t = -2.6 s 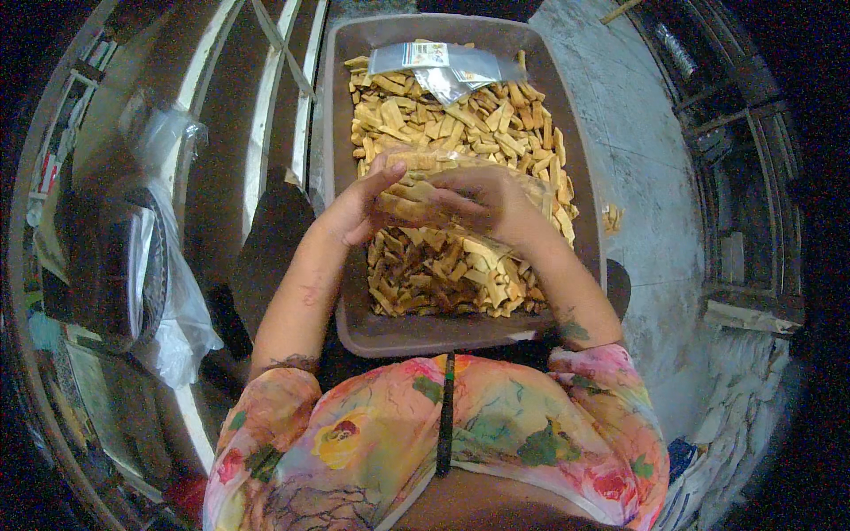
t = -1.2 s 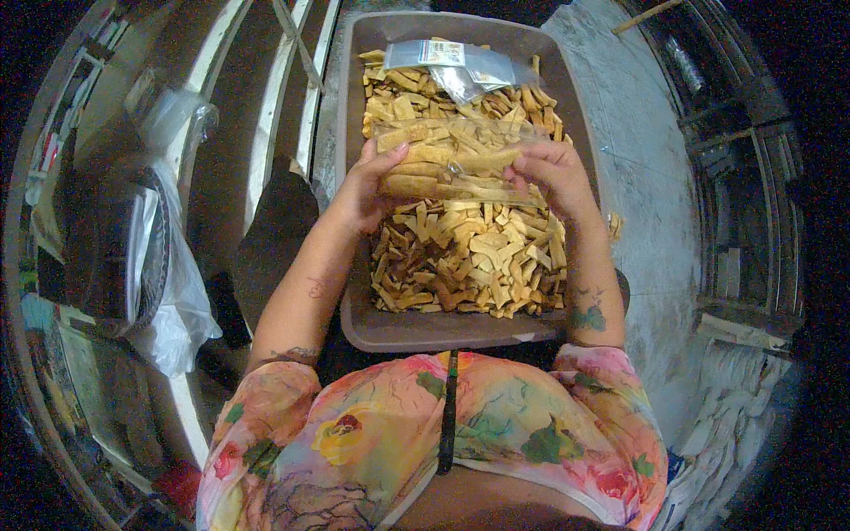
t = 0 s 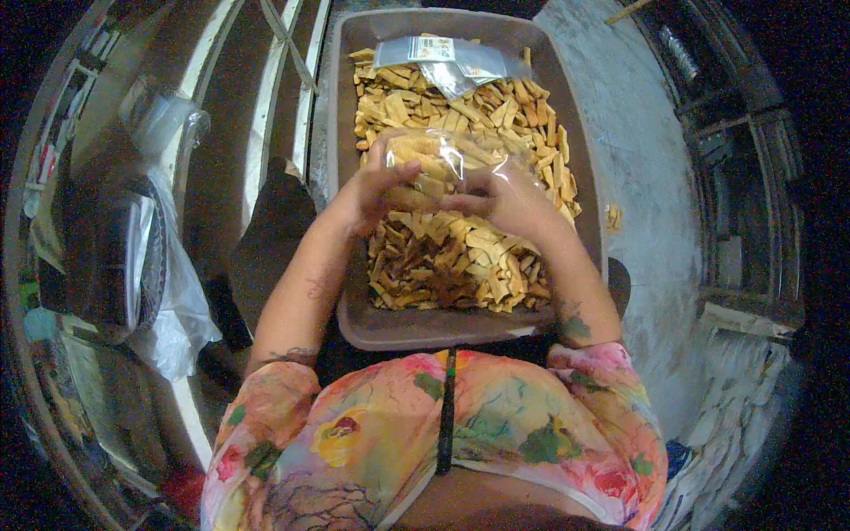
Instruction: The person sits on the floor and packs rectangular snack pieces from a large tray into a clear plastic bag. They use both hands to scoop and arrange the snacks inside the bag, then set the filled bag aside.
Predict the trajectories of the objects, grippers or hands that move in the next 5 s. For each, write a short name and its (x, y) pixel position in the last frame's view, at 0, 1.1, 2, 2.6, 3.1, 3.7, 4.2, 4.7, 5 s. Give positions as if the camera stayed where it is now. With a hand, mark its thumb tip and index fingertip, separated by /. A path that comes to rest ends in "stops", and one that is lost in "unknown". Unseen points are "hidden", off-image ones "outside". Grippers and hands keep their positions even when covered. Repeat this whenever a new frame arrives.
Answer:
clear plastic bag of snack sticks: (445, 173) (444, 193) (443, 186) (464, 174) (451, 170) (446, 183) (447, 166) (443, 182) (446, 173)
left hand: (415, 157)/(412, 138) (408, 149)/(435, 171) (411, 147)/(429, 146) (412, 145)/(441, 161) (393, 135)/(420, 133) (408, 146)/(430, 148) (391, 133)/(412, 136) (407, 149)/(415, 138) (404, 144)/(423, 147)
right hand: (455, 208)/(469, 200) (444, 210)/(425, 180) (454, 216)/(431, 176) (510, 159)/(499, 138) (498, 180)/(484, 162) (470, 209)/(456, 176) (496, 177)/(479, 146) (447, 209)/(427, 182) (483, 197)/(468, 169)

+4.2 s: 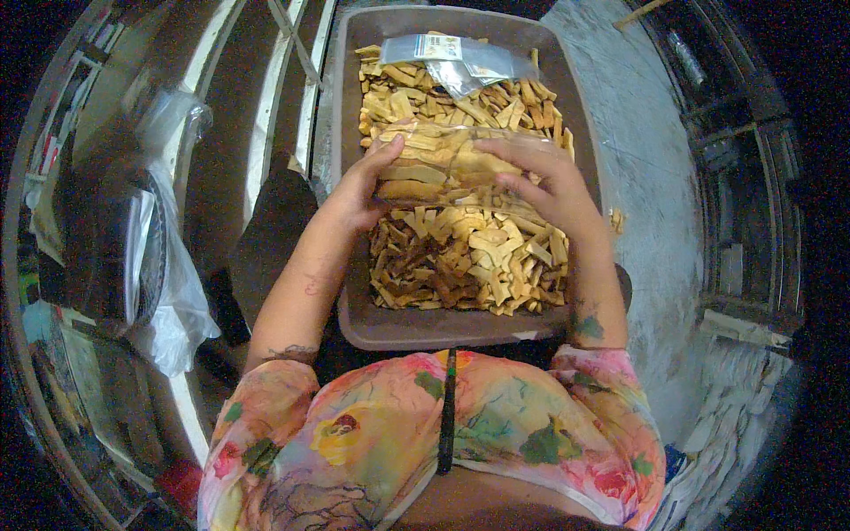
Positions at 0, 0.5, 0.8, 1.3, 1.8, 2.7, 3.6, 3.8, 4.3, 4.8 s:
left hand: (396, 131)/(417, 134) (411, 148)/(420, 137) (409, 143)/(428, 146) (396, 130)/(407, 122) (395, 132)/(420, 130) (423, 163)/(421, 127) (383, 131)/(394, 96) (347, 121)/(390, 96) (391, 145)/(407, 104) (418, 164)/(414, 111)
right hand: (501, 178)/(485, 147) (451, 210)/(431, 182) (487, 198)/(473, 169) (497, 181)/(483, 157) (454, 200)/(429, 174) (452, 203)/(443, 178) (489, 185)/(465, 160) (478, 195)/(461, 173) (445, 202)/(462, 195) (466, 171)/(463, 146)

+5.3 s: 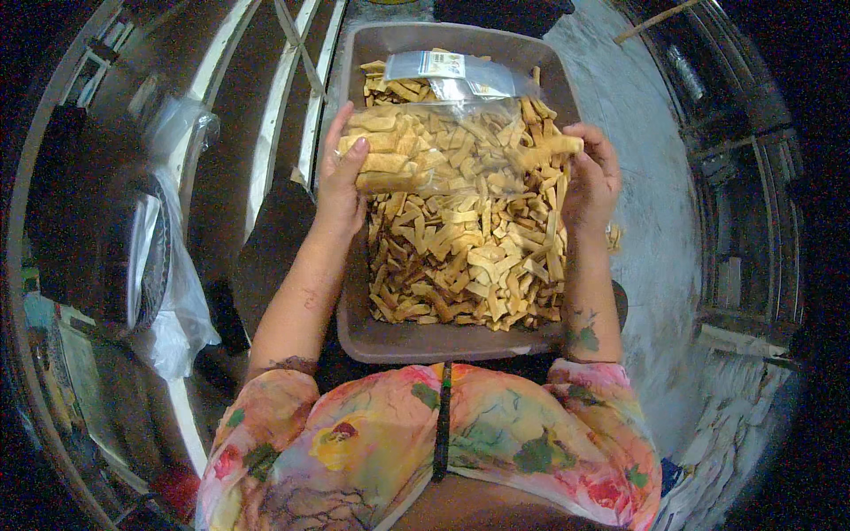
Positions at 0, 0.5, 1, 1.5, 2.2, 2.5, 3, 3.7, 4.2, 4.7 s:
clear plastic bag of snack sticks: (428, 149) (448, 181) (458, 204) (430, 148) (433, 155) (421, 147) (434, 153) (447, 172) (447, 179) (452, 203)
left hand: (369, 144)/(358, 107) (422, 187)/(409, 126) (436, 205)/(433, 137) (367, 141)/(372, 121) (378, 146)/(367, 127) (372, 142)/(360, 123) (389, 156)/(363, 114) (407, 164)/(396, 118) (402, 176)/(401, 118) (415, 169)/(440, 173)
right hand: (568, 152)/(560, 127) (473, 187)/(455, 158) (486, 201)/(459, 174) (583, 145)/(578, 131) (473, 148)/(468, 135) (455, 167)/(456, 154) (515, 141)/(510, 133) (467, 190)/(453, 172) (455, 185)/(461, 196) (471, 202)/(460, 176)

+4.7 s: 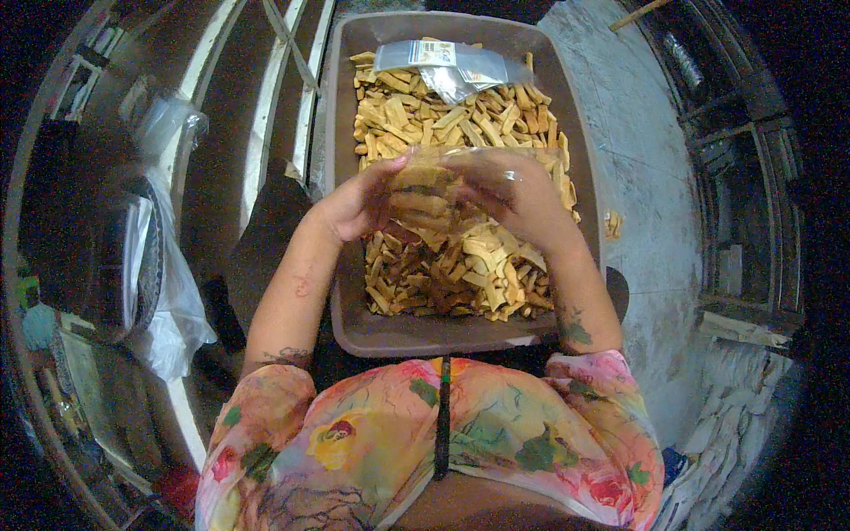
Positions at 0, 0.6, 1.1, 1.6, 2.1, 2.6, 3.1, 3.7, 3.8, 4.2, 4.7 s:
clear plastic bag of snack sticks: (445, 192) (438, 179) (427, 140) (408, 138) (426, 143) (431, 166) (439, 173) (438, 175) (432, 171) (431, 152) (419, 143)
flat tan snack stick: hidden hidden hidden hidden (533, 123) (446, 177) (424, 194) (419, 199) (415, 198) hidden hidden
left hand: (405, 159)/(432, 162) (398, 151)/(393, 131) (364, 130)/(361, 115) (354, 131)/(362, 126) (369, 132)/(363, 119) (385, 139)/(387, 126) (390, 153)/(389, 126) (412, 190)/(393, 126) (412, 198)/(393, 130) (389, 151)/(373, 125) (376, 141)/(363, 123)
right hand: (464, 191)/(452, 165) (456, 200)/(435, 175) (547, 127)/(539, 112) (446, 142)/(447, 131) (544, 114)/(535, 109) (474, 177)/(451, 161) (454, 197)/(449, 190) (444, 203)/(450, 197) (440, 205)/(446, 197) (505, 155)/(505, 160) (522, 156)/(520, 140)

